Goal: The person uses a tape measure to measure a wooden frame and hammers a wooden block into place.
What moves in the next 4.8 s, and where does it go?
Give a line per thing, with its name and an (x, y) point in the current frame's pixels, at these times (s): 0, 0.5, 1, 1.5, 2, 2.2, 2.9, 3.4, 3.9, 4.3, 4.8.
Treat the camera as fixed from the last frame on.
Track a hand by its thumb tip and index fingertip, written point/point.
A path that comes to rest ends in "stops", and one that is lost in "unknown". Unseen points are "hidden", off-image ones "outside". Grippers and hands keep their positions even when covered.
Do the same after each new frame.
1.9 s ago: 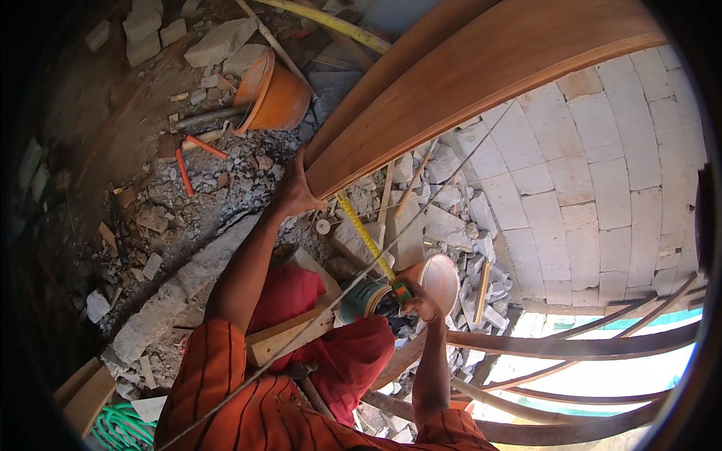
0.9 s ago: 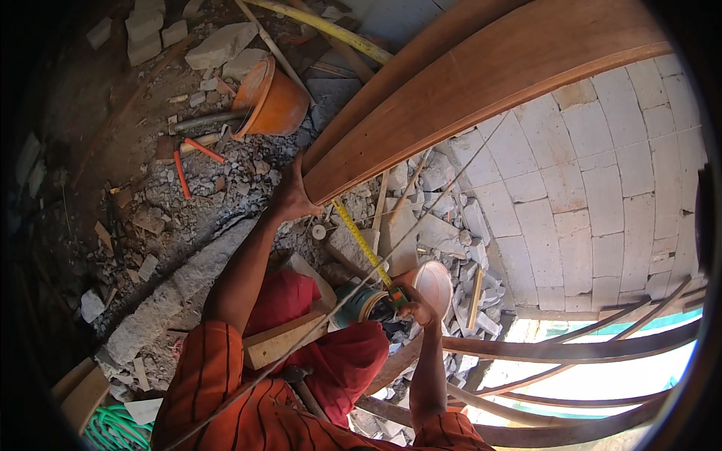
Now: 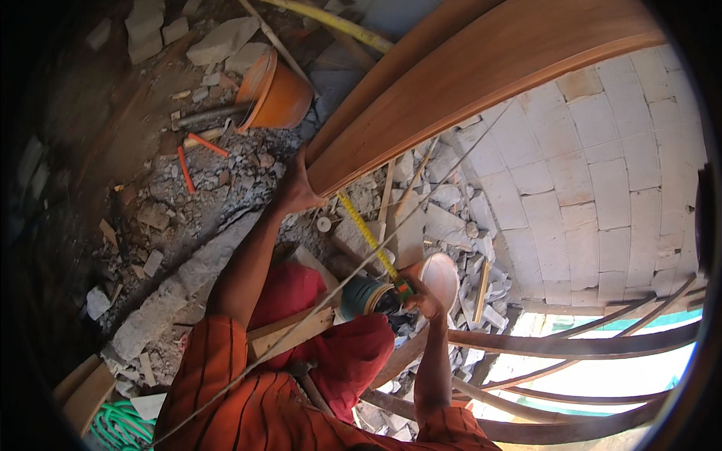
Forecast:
green and orange tape measure with yellow blade: (404, 289) (405, 289) (405, 288) (408, 287) (408, 291) (407, 290) (409, 291) (409, 291) (406, 288) (411, 316) (398, 316)
left hand: (325, 202)/(306, 141) (323, 200)/(303, 140) (326, 200)/(304, 141) (325, 200)/(305, 141) (325, 201)/(306, 141) (325, 202)/(307, 141) (325, 200)/(307, 141) (324, 201)/(307, 140) (325, 201)/(304, 142) (324, 198)/(300, 140) (362, 168)/(330, 84)
right hand: (407, 304)/(396, 281) (408, 303)/(397, 279) (408, 303)/(397, 280) (410, 302)/(398, 280) (410, 307)/(399, 281) (410, 306)/(398, 280) (410, 304)/(399, 280) (411, 303)/(399, 280) (406, 304)/(397, 280) (411, 332)/(411, 305) (389, 329)/(415, 311)

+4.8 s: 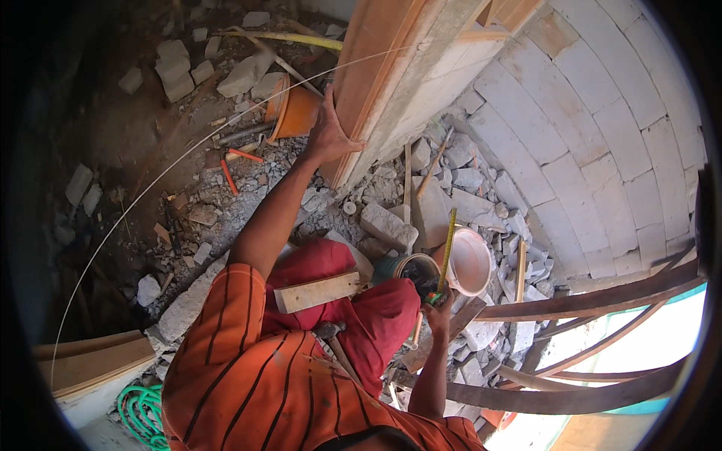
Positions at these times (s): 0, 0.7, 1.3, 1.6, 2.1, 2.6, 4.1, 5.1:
green and orange tape measure with yellow blade: (435, 298) (413, 290) stops
short wooden block: (318, 292) (318, 292) (318, 292) (318, 292) (318, 292) (318, 292) (399, 234) (391, 197)
hammer with wooden handle: (340, 352) (340, 352) (340, 352) (340, 352) hidden hidden (388, 359) (428, 345)
left hand: (367, 145)/(328, 86) (375, 118)/(330, 61) (379, 114)/(334, 57) (388, 106)/(338, 46) (393, 104)/(346, 37) (366, 117)/(323, 57) (392, 241)/(423, 224) (386, 201)/(407, 193)
right hand: (422, 303)/(448, 285) (409, 294)/(425, 286) (418, 302)/(430, 292) (415, 299)/(423, 288) (353, 298)/(351, 295) (350, 325)/(354, 310) (375, 392)/(388, 373) (389, 357)/(399, 346)

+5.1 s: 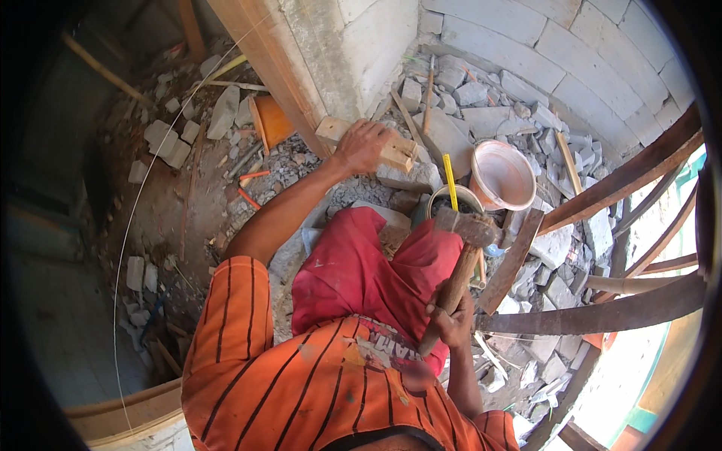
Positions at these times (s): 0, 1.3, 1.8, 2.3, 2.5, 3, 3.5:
hammer with wooden handle: (455, 278) (425, 248) (487, 268) (415, 246) (412, 232) (586, 314) (402, 239)
right hand: (430, 306)/(440, 290) (401, 236)/(405, 237) (481, 278)/(478, 268) (391, 245)/(403, 241) (385, 232)/(398, 228) (563, 308)/(565, 301) (379, 237)/(391, 233)

